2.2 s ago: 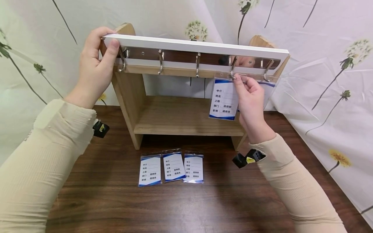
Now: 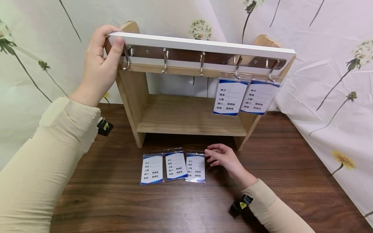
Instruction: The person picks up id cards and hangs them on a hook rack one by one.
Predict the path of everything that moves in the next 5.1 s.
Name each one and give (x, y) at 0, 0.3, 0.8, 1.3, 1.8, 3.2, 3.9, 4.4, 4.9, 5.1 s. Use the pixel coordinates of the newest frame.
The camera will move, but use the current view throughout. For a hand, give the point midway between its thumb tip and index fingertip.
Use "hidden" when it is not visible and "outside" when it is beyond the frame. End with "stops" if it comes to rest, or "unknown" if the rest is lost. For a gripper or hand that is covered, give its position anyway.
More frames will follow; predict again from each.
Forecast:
blue and white ID card in clear sleeve: (196, 167) (196, 167) (196, 167) (195, 167) (196, 167) (200, 170) (202, 165) (203, 160) (203, 154) (203, 152)
right hand: (200, 149) (197, 154) (195, 157) (194, 159) (194, 162) (200, 162) (204, 153) (203, 148) (202, 142) (201, 141)

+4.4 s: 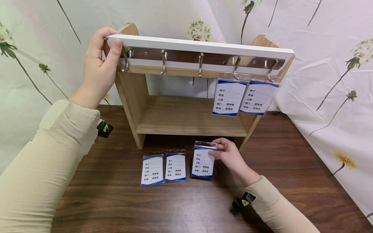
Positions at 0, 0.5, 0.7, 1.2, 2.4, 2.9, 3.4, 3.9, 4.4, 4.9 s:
blue and white ID card in clear sleeve: (203, 161) (203, 155) (203, 153) (203, 148) (198, 134) (199, 124) (199, 117) (198, 108) (198, 99) (197, 98)
right hand: (203, 149) (201, 143) (201, 142) (199, 136) (196, 119) (196, 108) (197, 99) (197, 89) (198, 80) (197, 77)

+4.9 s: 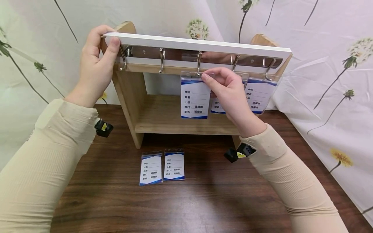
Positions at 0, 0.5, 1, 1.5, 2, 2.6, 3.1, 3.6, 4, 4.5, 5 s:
right hand: (195, 76) (195, 74) (196, 75) (195, 74) (195, 73) (197, 72) (197, 90) (197, 99) (194, 108) (189, 122) (181, 136)

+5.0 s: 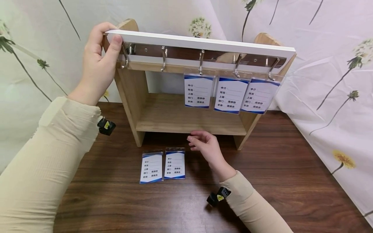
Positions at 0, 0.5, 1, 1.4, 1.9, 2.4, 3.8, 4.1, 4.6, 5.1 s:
blue and white ID card in clear sleeve: (175, 164) (175, 164) (175, 164) (175, 164) (175, 165) (175, 164) (177, 162) (179, 159) (179, 153) (178, 150)
right hand: (182, 136) (177, 146) (175, 150) (174, 152) (173, 156) (172, 157) (176, 155) (177, 151) (176, 145) (174, 139)

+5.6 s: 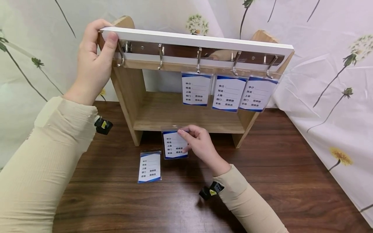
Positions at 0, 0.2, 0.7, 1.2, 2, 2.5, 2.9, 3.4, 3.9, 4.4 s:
blue and white ID card in clear sleeve: (175, 144) (174, 139) (171, 129) (167, 115) (162, 98) (160, 91) (160, 90) (158, 91) stops
right hand: (170, 132) (170, 129) (167, 117) (164, 102) (159, 84) (156, 74) (155, 71) stops

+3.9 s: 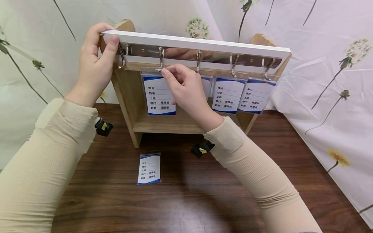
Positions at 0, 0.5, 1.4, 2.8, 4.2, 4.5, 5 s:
right hand: (154, 73) (154, 73) (156, 71) (161, 93) (165, 112) (161, 118) (155, 130)

